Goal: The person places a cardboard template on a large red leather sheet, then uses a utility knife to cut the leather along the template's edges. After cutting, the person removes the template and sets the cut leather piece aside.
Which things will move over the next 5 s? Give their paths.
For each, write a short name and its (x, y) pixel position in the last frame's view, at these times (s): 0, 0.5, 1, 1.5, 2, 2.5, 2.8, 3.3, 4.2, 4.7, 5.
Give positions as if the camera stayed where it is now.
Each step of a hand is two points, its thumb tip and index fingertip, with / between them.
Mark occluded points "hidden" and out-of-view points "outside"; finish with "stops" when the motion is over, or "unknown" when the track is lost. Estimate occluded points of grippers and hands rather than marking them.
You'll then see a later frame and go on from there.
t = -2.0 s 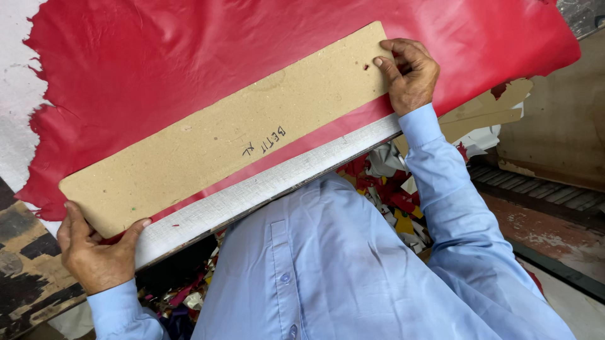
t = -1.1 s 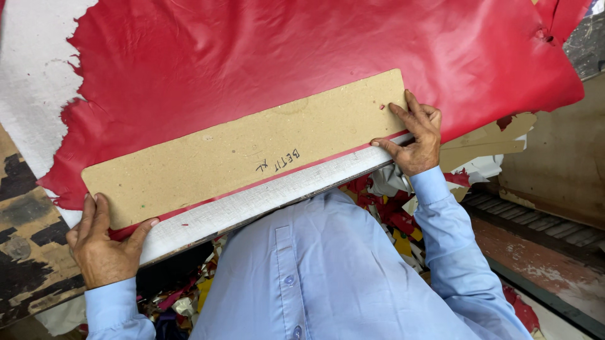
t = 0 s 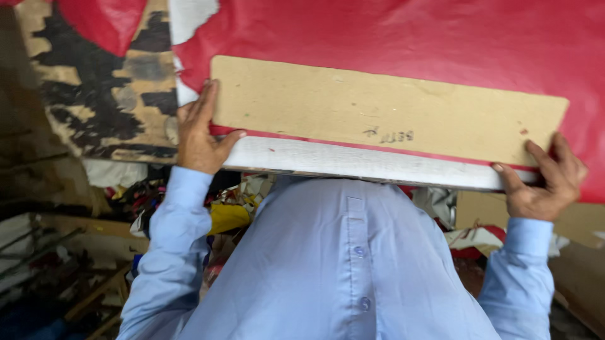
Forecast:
long cardboard template: (386, 110) (381, 118) (384, 118) (377, 118) (391, 120) (387, 121) (356, 115) (398, 114) (409, 122) (434, 131) (429, 135)
left hand: (246, 136)/(214, 80) (245, 136)/(199, 81) (225, 121)/(224, 88) (238, 129)/(239, 93) (240, 135)/(242, 105) (230, 129)/(227, 102) (233, 129)/(233, 102) (229, 102)/(231, 88) (260, 134)/(248, 100) (283, 138)/(276, 109) (275, 141)/(264, 114)
right hand: (493, 171)/(529, 149) (511, 180)/(537, 165) (515, 187)/(541, 172) (502, 181)/(540, 166) (569, 179)/(576, 161) (563, 174)/(567, 166) (592, 173)/(581, 160) (531, 147)/(530, 148) (554, 159)/(568, 154) (573, 189)/outside (558, 188)/outside

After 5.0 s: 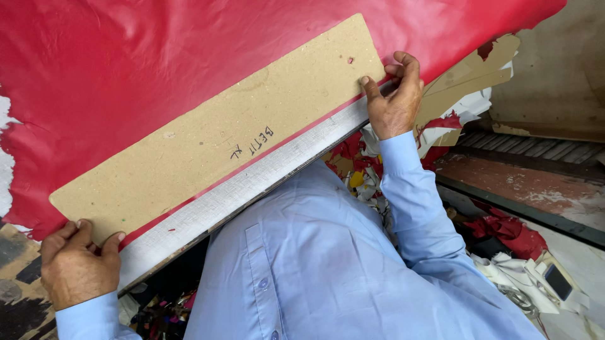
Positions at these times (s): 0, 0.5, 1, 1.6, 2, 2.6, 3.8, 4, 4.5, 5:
long cardboard template: (225, 130) (187, 158) (216, 134) (205, 145) (203, 147) (205, 140) (201, 151) (193, 154) (165, 165) (154, 154)
large red leather sheet: (199, 47) (199, 47) (199, 47) (199, 47) (199, 47) (199, 47) (199, 47) (199, 47) (218, 22) (183, 21)
left hand: (120, 238)/(85, 229) (113, 250)/(79, 243) (105, 251)/(72, 241) (108, 254)/(76, 242) (111, 252)/(78, 241) (112, 248)/(79, 234) (107, 250)/(81, 237) (188, 198)/(177, 174) (306, 130)/(310, 87) (310, 125)/(301, 111)
right hand: (365, 80)/(398, 55) (291, 203)/(284, 198) (363, 95)/(372, 79) (358, 96)/(360, 82) (358, 92)/(359, 81) (359, 86)/(360, 75) (360, 95)/(363, 80) (359, 101)/(363, 88) outside (345, 132)/(331, 107)

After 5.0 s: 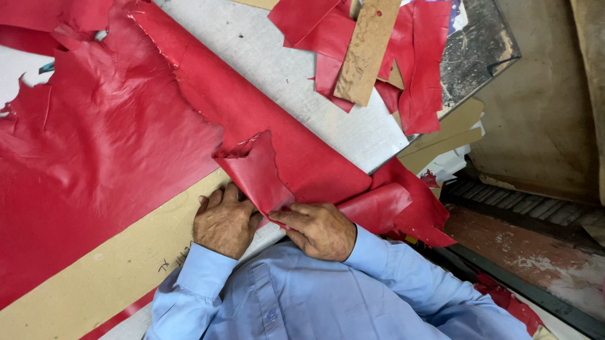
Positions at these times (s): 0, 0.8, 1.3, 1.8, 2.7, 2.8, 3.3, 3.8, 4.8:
long cardboard template: (104, 264) (119, 260) (121, 267) (135, 263) (153, 257) (152, 257) (145, 253) (175, 239) (152, 223)
large red leather sheet: (151, 127) (187, 135) stops
teal utility knife: (46, 68) (46, 68) (45, 121) (44, 204) (274, 193) (268, 194) (272, 191) (298, 161) hidden
left hand: (263, 218)/(255, 204) (249, 228)/(249, 206) (240, 230)/(241, 203) (252, 216)/(255, 198) (265, 213)/(267, 172) (269, 223)/(263, 180) (81, 320)/(37, 320) outside/(58, 336) (67, 298)/(90, 239)
right hand: (286, 234)/(270, 214) (108, 72)/(80, 27) (25, 72)/(31, 68) (89, 184)/(123, 173) (280, 180)/(271, 158) (271, 183)/(267, 156) (273, 179)/(272, 153) (306, 154)/(306, 127) (73, 322)/(41, 337)

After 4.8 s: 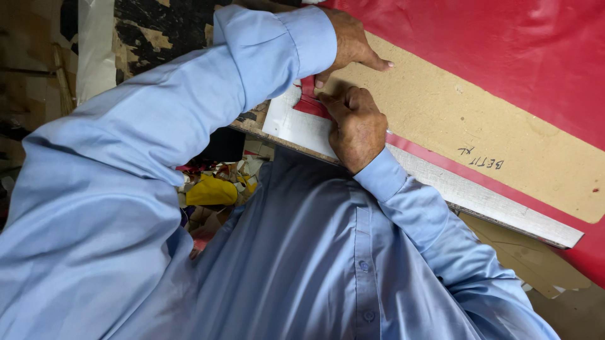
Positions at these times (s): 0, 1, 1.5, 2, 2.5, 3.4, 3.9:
long cardboard template: (463, 125) (466, 135) (443, 126) (446, 134) (463, 141) (449, 132) (444, 134)
teal utility knife: hidden (479, 176) (523, 201) outside outside outside (591, 237)
left hand: (315, 79)/(386, 67) (321, 70)/(383, 71) (468, 150)/(511, 163) (455, 142)/(486, 161) (526, 201)/(549, 183) (549, 189)/(582, 172) (551, 188)/(577, 171)
right hand: (336, 111)/(319, 94) (471, 187)/(463, 166) (489, 212)/(486, 193) (568, 257)/(569, 235) (582, 227)/(595, 217) (586, 188)/(596, 181) (550, 229)/(566, 215)

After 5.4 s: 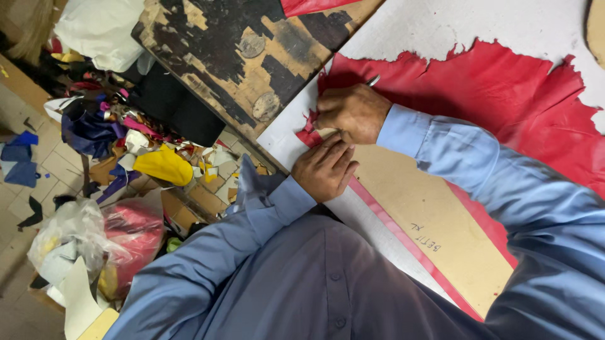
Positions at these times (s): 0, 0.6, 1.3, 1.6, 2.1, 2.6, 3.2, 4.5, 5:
long cardboard template: (421, 212) (440, 208) (418, 202) (380, 182) (360, 159) (412, 184) outside outside outside
teal utility knife: (369, 85) (390, 106) (448, 185) (508, 267) outside (530, 334) outside outside outside
rectangular red leather piece: hidden hidden hidden hidden hidden hidden (458, 267) (415, 224) (420, 230)
left hand: (355, 163)/(350, 144) (372, 181)/(370, 127) (381, 191)/(376, 110) (375, 189)/(375, 107) (359, 177)/(358, 103) (381, 149)/(384, 96) (475, 251)/(488, 241) (516, 299)/(518, 292) (518, 300)/(519, 301)
right hand: (340, 130)/(321, 127) (396, 108)/(394, 99) (432, 181)/(432, 165) (492, 260)/(496, 245) (538, 337)/(541, 324) (515, 316)/(531, 312) outside outside outside

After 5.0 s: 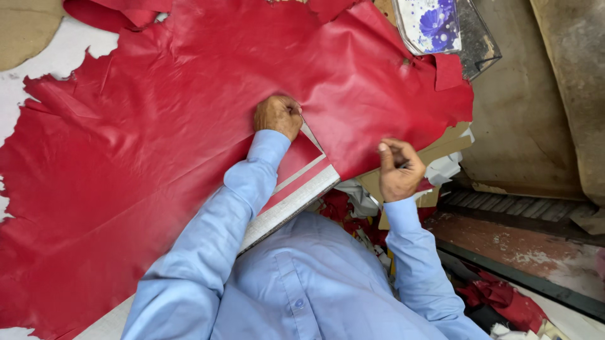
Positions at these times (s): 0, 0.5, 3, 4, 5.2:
large red leather sheet: (208, 109) (208, 109) (211, 126) (202, 142) (117, 155)
teal utility knife: (408, 211) (286, 169) hidden (336, 171) (163, 231)
rectangular red leather piece: (199, 222) (134, 269) outside hidden hidden
thin red leather strip: (295, 185) (295, 185) (295, 185) (242, 225) (163, 335)
left hand: (297, 113)/(300, 111) (93, 288)/(73, 268) (47, 309)/(8, 321) (251, 226)/(255, 216) (85, 302)/(64, 304)
right hand: (383, 146)/(386, 144) (257, 177)/(256, 170) outside (333, 172)/(330, 155) (173, 236)/(157, 224)

